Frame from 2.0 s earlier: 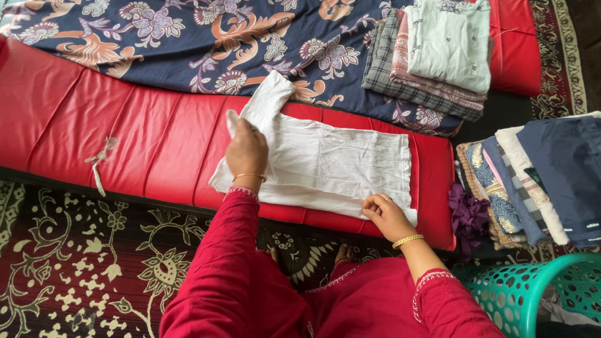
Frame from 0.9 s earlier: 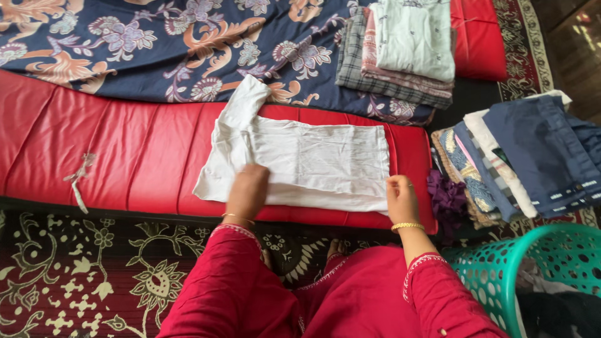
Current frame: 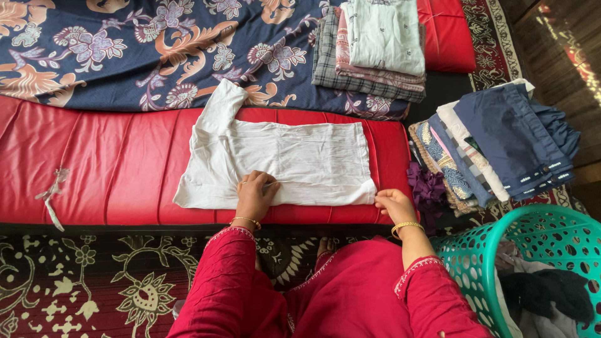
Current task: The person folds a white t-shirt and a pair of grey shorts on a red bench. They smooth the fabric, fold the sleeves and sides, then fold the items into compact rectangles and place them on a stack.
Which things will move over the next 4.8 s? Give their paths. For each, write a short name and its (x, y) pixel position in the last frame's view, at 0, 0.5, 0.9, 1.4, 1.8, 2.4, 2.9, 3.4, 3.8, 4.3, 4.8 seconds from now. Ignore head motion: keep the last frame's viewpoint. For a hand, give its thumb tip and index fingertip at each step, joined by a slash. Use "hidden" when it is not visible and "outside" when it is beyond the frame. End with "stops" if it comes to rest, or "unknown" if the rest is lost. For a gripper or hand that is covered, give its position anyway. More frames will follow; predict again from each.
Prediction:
left hand: (278, 185)/(274, 183) (278, 184)/(274, 182) (279, 185)/(274, 183) (285, 191)/(275, 185) (285, 193)/(274, 186) (280, 187)/(273, 184) (273, 181)/(262, 165) (275, 181)/(262, 160) (275, 181)/(261, 159) (271, 170)/(262, 153) (247, 121)/(251, 118)
right hand: (377, 196)/(378, 194) (380, 193)/(384, 192) (382, 200)/(389, 196) (376, 207)/(381, 195) (371, 190)/(377, 186) (370, 200)/(385, 190) (374, 189)/(385, 186) (363, 191)/(371, 187) (370, 185)/(385, 175) (377, 170)/(381, 160) (353, 136)/(354, 132)

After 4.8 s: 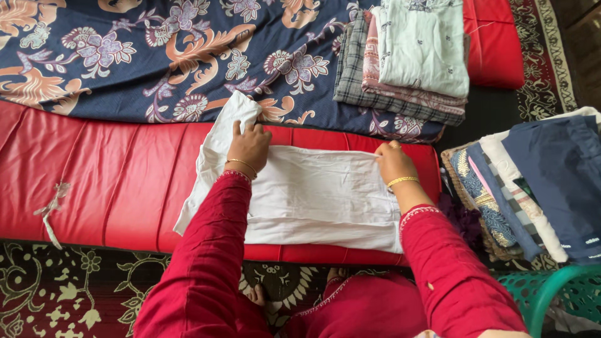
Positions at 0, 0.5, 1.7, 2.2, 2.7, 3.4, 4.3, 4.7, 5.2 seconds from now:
white t-shirt: (296, 192) (299, 204) (292, 205) (297, 200) stops
left hand: (262, 141)/(265, 137) (235, 183)/(242, 176) (185, 204)/(185, 192) (202, 175)/(192, 176) (202, 162)/(187, 156) (237, 195)/(231, 178) (265, 193)/(273, 176) (296, 213)/(285, 187) (282, 197)/(280, 181)
right hand: (377, 158)/(379, 154) (391, 186)/(393, 180) (386, 192)/(387, 188) (389, 198)/(391, 194) (388, 195)/(393, 194) (395, 192)/(407, 180) (389, 181)/(391, 170) (369, 188)/(366, 178) (340, 207)/(342, 182)

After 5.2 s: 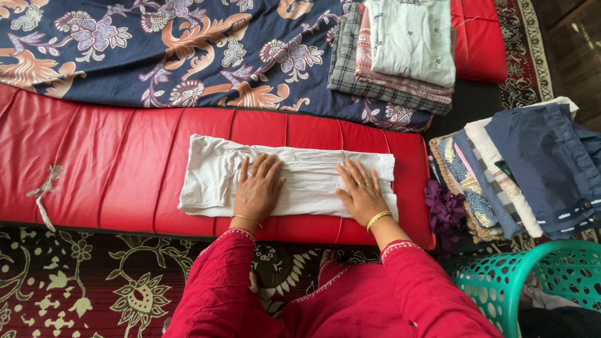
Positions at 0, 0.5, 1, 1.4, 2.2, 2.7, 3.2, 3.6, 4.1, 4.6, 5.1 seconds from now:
white t-shirt: (293, 180) (295, 183) (292, 182) (296, 180) (298, 179) (298, 180) (286, 179) (263, 179) (260, 179) (263, 181) (259, 184)
left hand: (282, 177)/(280, 162) (277, 183)/(279, 161) (253, 177)/(235, 157) (271, 182)/(253, 160) (314, 199)/(301, 173) (315, 200)/(302, 173) (336, 191)/(325, 168) (296, 169)/(298, 161) (287, 170)/(281, 152) (308, 176)/(306, 153) (299, 179)/(286, 155)
right hand: (338, 190)/(339, 165) (362, 183)/(367, 161) (367, 180)/(372, 161) (392, 181)/(401, 185) (387, 174)/(401, 179) (386, 178)/(399, 180) (360, 162)/(370, 155) (310, 186)/(305, 172) (337, 176)/(346, 165) (320, 177)/(315, 155) (322, 179)/(338, 160)

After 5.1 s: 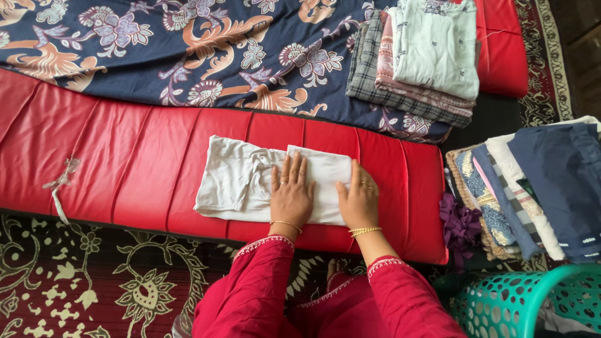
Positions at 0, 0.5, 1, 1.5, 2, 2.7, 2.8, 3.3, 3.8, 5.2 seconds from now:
white t-shirt: (272, 183) (293, 178) (278, 179) (277, 181) (273, 182) (275, 180) (274, 181) (273, 181) (289, 174) (299, 180)
left hand: (314, 180)/(301, 155) (336, 177)/(321, 155) (303, 154)/(307, 154) (250, 157)/(245, 166) (278, 168)/(274, 152) (257, 170)/(232, 170) (262, 174)/(231, 172) (260, 174)/(241, 170) (273, 152)/(255, 152) (301, 176)/(294, 150)
right hand: (336, 181)/(353, 163) (362, 173)/(369, 177) (318, 181)/(311, 167) (311, 166)/(310, 157) (284, 178)/(283, 156) (328, 167)/(326, 163) (331, 172)/(328, 169) (303, 179)/(316, 173) (307, 165)/(303, 166) (303, 180)/(303, 158)

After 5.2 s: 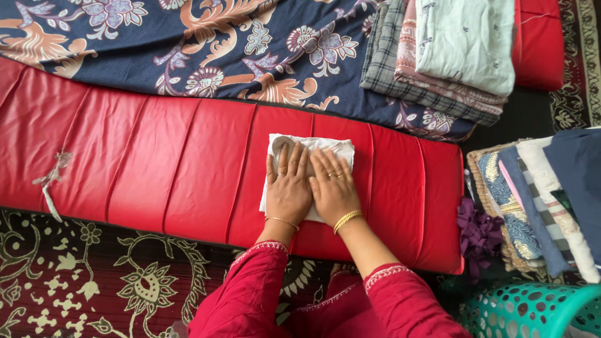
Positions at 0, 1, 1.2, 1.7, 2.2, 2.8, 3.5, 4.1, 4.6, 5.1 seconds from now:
white t-shirt: (308, 178) (307, 175) (307, 174) (313, 176) (276, 149) (343, 179) (343, 188) (339, 184) (344, 183) (338, 182)
left hand: (310, 174)/(304, 145) (303, 161)/(290, 135) (304, 162)/(289, 135) (289, 166)/(264, 164) (290, 149)/(261, 112) (319, 165)/(324, 156) (321, 167)/(315, 142) (331, 176)/(325, 146) (296, 165)/(286, 147) (316, 179)/(298, 169)
right hand: (312, 178)/(313, 154) (309, 177)/(308, 149) (312, 171)/(316, 144) (365, 153)/(357, 150) (360, 153)/(354, 149) (395, 152)/(391, 144) (371, 165)/(383, 145) (346, 174)/(358, 148) (396, 168)/(414, 150) (345, 191)/(351, 172)

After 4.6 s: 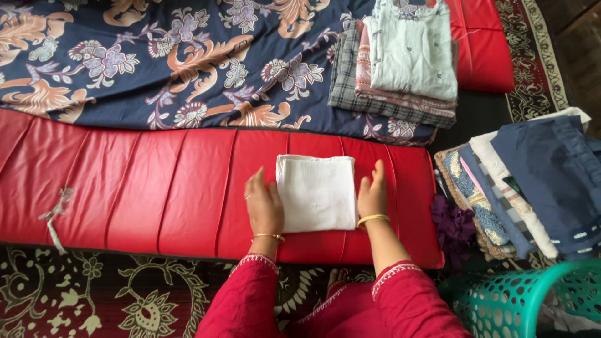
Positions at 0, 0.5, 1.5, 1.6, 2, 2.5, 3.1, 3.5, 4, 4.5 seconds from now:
white t-shirt: (316, 192) (312, 192) (340, 188) (339, 186) (335, 188) (335, 184) (335, 183) (356, 177) (429, 26) (425, 56)
left hand: (272, 182)/(262, 167) (294, 193)/(277, 187) (308, 186)/(293, 190) (317, 191)/(296, 189) (326, 180)/(306, 181) (310, 172)/(298, 179) (310, 170)/(298, 179) (324, 161)/(326, 155) (388, 20)/(369, 10) (422, 178)/(423, 174)
right hand: (365, 175)/(378, 157) (320, 200)/(324, 183) (363, 186)/(360, 182) (359, 189)/(358, 181) (349, 182)/(347, 177) (358, 172)/(359, 179) (356, 170)/(366, 187) (381, 168)/(380, 163) (468, 38)/(489, 24) (445, 203)/(442, 192)

